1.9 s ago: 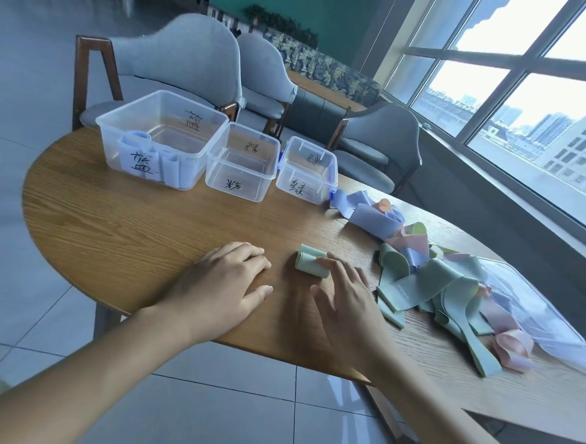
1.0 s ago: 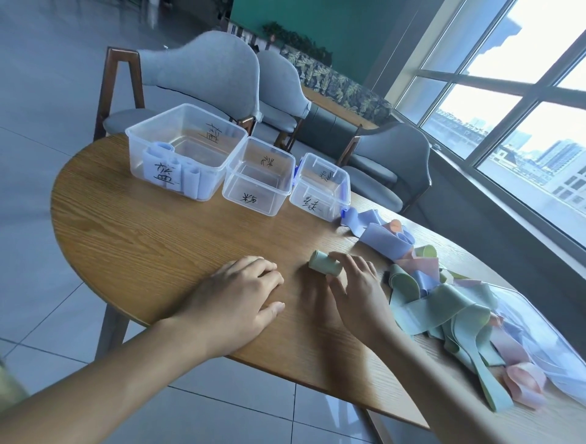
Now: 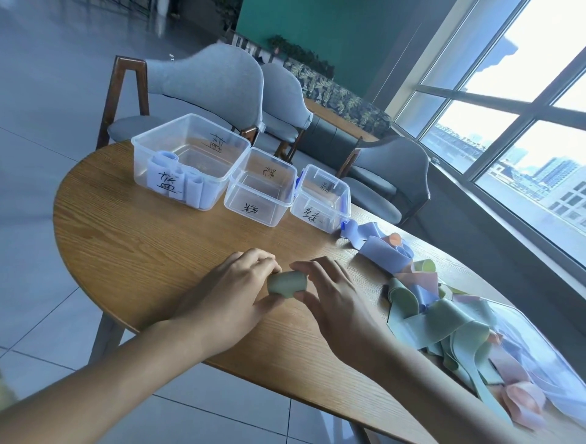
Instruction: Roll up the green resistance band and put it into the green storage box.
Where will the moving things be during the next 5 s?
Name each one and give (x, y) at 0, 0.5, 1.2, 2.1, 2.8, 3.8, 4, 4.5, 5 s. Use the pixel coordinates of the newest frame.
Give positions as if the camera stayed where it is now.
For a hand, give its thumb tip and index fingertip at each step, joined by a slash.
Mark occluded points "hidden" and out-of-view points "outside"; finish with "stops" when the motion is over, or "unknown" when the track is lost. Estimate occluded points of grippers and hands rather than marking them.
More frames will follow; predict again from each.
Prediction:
green resistance band: (287, 283) (284, 275) (281, 227) (294, 174) (311, 182) (302, 201) stops
left hand: (286, 295)/(283, 274) (283, 286)/(273, 274) (257, 283)/(249, 251) (247, 296)/(235, 277) stops
right hand: (297, 291)/(292, 266) (298, 283)/(292, 259) (298, 225)/(297, 217) (306, 172)/(306, 162) (323, 183)/(318, 173) (314, 198)/(305, 190) (318, 195)/(307, 191) (320, 192)/(314, 189) (335, 189)/(330, 190)

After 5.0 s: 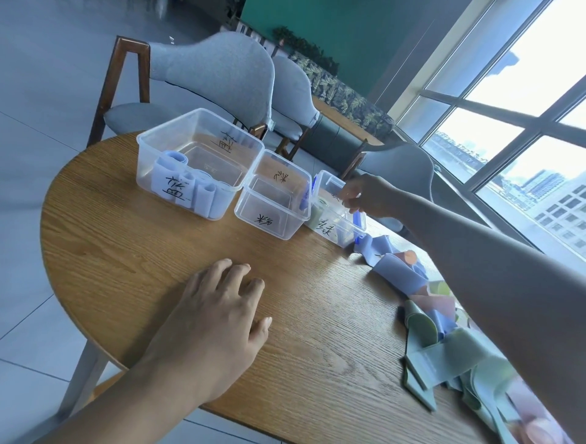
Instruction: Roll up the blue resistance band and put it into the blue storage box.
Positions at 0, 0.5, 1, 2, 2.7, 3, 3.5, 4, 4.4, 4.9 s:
blue resistance band: (400, 274) (400, 274) (399, 278) (358, 329) (357, 355) (359, 360) (364, 361) (362, 357) stops
left hand: (261, 322)/(249, 298) (258, 326)/(247, 303) (260, 325)/(249, 299) (284, 345)/(290, 315) (330, 430)/(322, 415) (327, 434)/(323, 427) (327, 434)/(327, 442) (332, 427)/(324, 425) (329, 408)/(335, 410) (328, 420)/(328, 423)
right hand: (353, 201)/(347, 202) (390, 255)/(387, 247) (395, 257)/(390, 256) (340, 364)/(330, 357) (367, 406)/(359, 395) (364, 425)/(359, 427) (355, 443)/outside (354, 428)/(354, 443) (355, 417)/(353, 414) (357, 417)/(366, 424)

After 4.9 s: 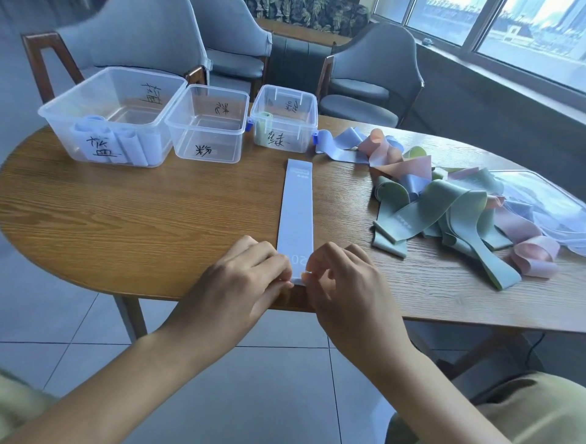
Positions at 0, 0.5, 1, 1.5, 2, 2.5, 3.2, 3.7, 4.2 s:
blue resistance band: (297, 219) (297, 217) (298, 214) (298, 211) (296, 207) (295, 203) (295, 196) (294, 192) (295, 198)
left hand: (284, 282)/(281, 283) (289, 268)/(282, 272) (292, 261)/(286, 252) (282, 265)/(284, 261) (287, 266)/(288, 239) (287, 261)/(280, 220) (271, 257)/(263, 222) stops
right hand: (312, 274)/(316, 275) (306, 272)/(305, 281) (304, 258)/(304, 257) (305, 240)/(308, 243) (314, 262)/(308, 261) (312, 264)/(300, 243) (301, 246)/(298, 228) (298, 229)/(293, 218) (306, 234)/(298, 225)

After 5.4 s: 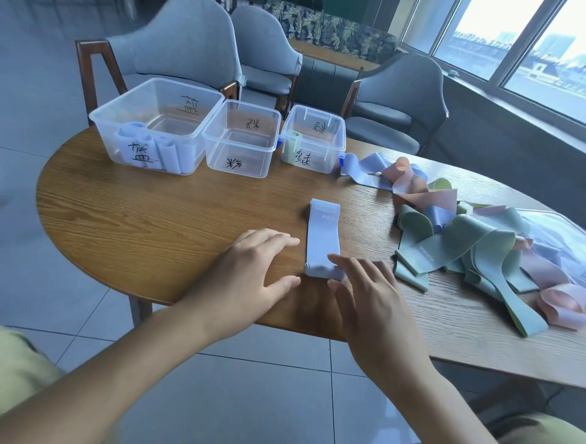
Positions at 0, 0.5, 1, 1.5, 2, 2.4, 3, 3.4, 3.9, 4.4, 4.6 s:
blue resistance band: (323, 242) (326, 239) (327, 238) (329, 238) (325, 240) (325, 238) (324, 231) (324, 226) (321, 222) (320, 216) (319, 215)
left hand: (300, 277)/(301, 238) (312, 273)/(315, 238) (321, 278)/(316, 232) (323, 274)/(305, 228) (325, 272)/(308, 226) (317, 274)/(319, 238) (294, 267)/(289, 245) (294, 268)/(290, 245) (293, 268)/(288, 249) (290, 270)/(284, 258) (290, 271)/(284, 257)
right hand: (337, 284)/(332, 261) (342, 274)/(337, 251) (339, 277)/(339, 250) (338, 277)/(342, 249) (340, 278)/(336, 255) (333, 277)/(330, 253) (331, 259)/(325, 242) (332, 255)/(329, 236) (333, 251)/(330, 227) (329, 245)/(323, 223) (332, 240)/(326, 215)

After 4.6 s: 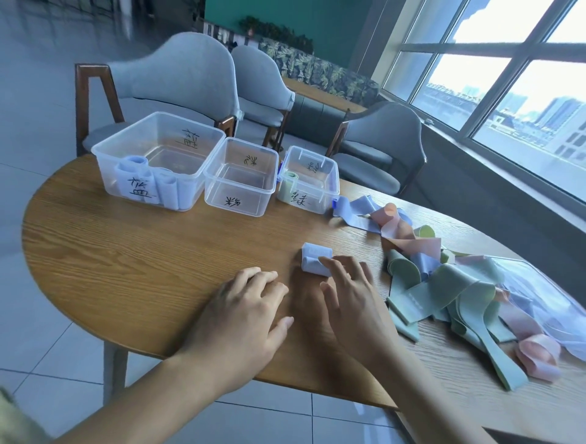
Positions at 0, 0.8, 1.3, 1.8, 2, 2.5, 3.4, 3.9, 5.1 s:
blue resistance band: (316, 260) (315, 252) (315, 242) (315, 238) (314, 238) (274, 255) (228, 217) (201, 142) (187, 175)
left hand: (288, 320)/(280, 302) (288, 318)/(281, 301) (289, 319)/(282, 301) (288, 305)/(284, 293) (286, 289)/(285, 269) (273, 269)/(269, 242) (229, 257)/(209, 222) (213, 265)/(202, 238) (216, 295)/(195, 273)
right hand: (328, 286)/(323, 261) (329, 270)/(322, 245) (328, 257)/(315, 235) (325, 248)/(316, 232) (324, 247)/(313, 228) (285, 257)/(278, 226) (243, 211)/(236, 199) (218, 137)/(207, 124) (196, 175)/(190, 169)

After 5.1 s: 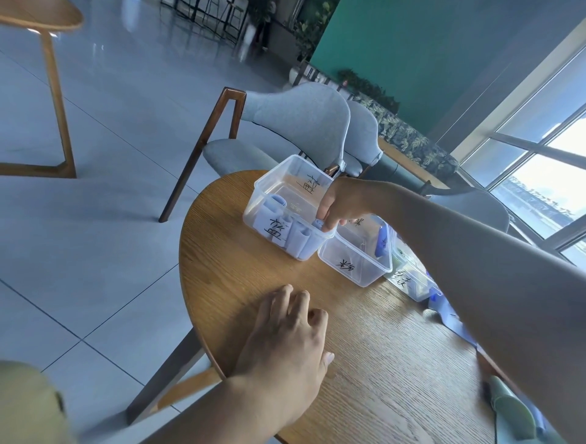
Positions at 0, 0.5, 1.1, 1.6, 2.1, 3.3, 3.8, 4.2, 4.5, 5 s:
blue resistance band: (448, 314) (448, 314) (448, 314) (448, 314) (448, 314) (453, 306) (428, 336) (397, 352) (390, 351) (381, 347)
left hand: (322, 369)/(305, 335) (332, 346)/(315, 312) (336, 342)/(321, 304) (325, 359)/(305, 336) (326, 354)/(310, 321) (332, 351)/(320, 318) (334, 350)/(321, 315) (360, 360)/(354, 323) (382, 372)/(374, 346) (387, 376)/(381, 363)
right hand: (324, 231)/(317, 220) (322, 232)/(319, 222) (327, 218)/(319, 218) (349, 215)/(344, 213) (446, 294)/(440, 290) (438, 335)/(439, 320) (428, 388)/(430, 346) (398, 436)/(395, 383) (455, 402)/(453, 391) (446, 388)/(447, 408)

